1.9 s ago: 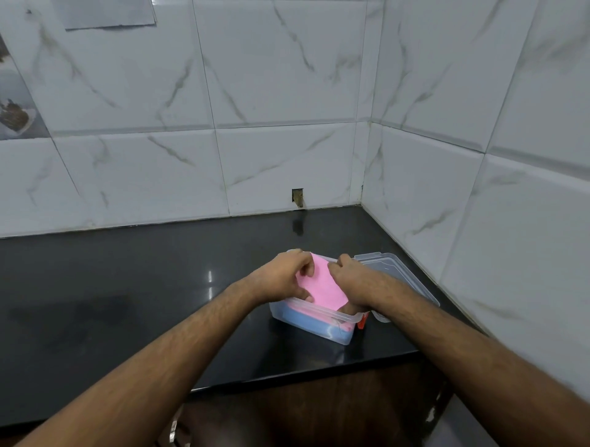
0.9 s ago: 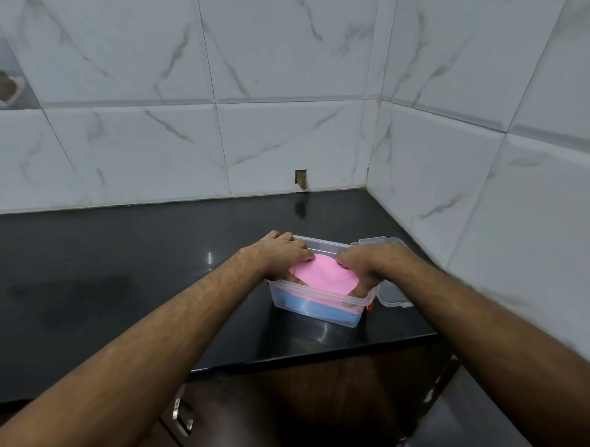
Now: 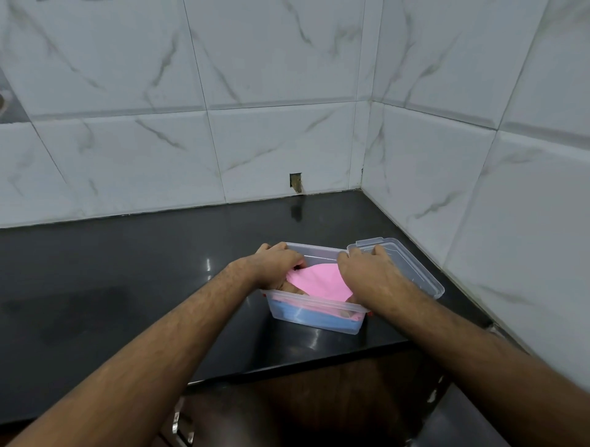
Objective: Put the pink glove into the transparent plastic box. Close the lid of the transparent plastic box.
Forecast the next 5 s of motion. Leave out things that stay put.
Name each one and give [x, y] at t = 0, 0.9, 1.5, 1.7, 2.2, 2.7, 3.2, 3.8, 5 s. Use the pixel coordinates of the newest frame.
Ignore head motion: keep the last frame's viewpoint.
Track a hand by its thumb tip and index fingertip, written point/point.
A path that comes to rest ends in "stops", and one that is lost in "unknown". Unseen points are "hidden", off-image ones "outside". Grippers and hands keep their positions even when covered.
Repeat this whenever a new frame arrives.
pink glove: [321, 282] [322, 282] [320, 280] [327, 282] [319, 278] [306, 267] [305, 261] [308, 238] [310, 234]
transparent plastic box with red handle: [317, 295] [319, 296] [320, 296] [321, 296] [319, 294] [306, 283] [305, 273] [310, 245] [310, 242]
transparent plastic lid: [402, 267] [402, 267] [402, 267] [402, 267] [402, 267] [402, 267] [402, 267] [402, 267] [415, 329]
left hand: [298, 278]/[305, 270] [298, 259]/[293, 265] [305, 257]/[306, 254] [320, 271]/[306, 282] [313, 304]/[284, 300] [286, 280]/[275, 281] [280, 271]/[258, 238] [287, 281]/[283, 248] [342, 309]/[323, 288]
right hand: [346, 297]/[343, 259] [345, 305]/[339, 262] [345, 305]/[333, 260] [344, 306]/[333, 262] [344, 303]/[333, 261] [328, 264]/[326, 265] [334, 290]/[332, 260] [316, 277]/[334, 239] [384, 374]/[376, 340]

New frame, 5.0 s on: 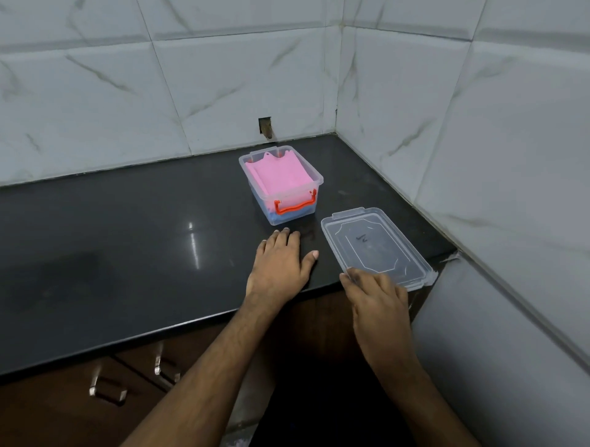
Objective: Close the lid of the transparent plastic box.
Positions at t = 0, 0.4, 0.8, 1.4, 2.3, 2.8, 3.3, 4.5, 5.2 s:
pink glove: [280, 175] [280, 175] [280, 175] [280, 175] [280, 175] [280, 174] [279, 181] [282, 224] [326, 196]
transparent plastic box with red handle: [281, 186] [281, 186] [281, 186] [281, 186] [281, 186] [280, 184] [281, 193] [285, 235] [328, 206]
transparent plastic lid: [375, 250] [356, 218] [368, 200] [295, 184] [270, 166] [274, 165] [277, 175] [281, 217] [328, 190]
left hand: [313, 248]/[296, 232] [338, 254]/[338, 258] [354, 235]/[366, 229] [293, 202]/[283, 193] [271, 189]/[250, 174] [285, 213]/[261, 167] [284, 187]/[261, 182] [274, 173]/[266, 184] [288, 190]/[283, 173]
right hand: [355, 304]/[346, 274] [378, 254]/[368, 233] [427, 220]/[420, 183] [302, 228]/[317, 195] [289, 174]/[300, 163] [308, 164]/[300, 154] [306, 179]/[299, 168] [314, 214]/[304, 202] [311, 227]/[314, 213]

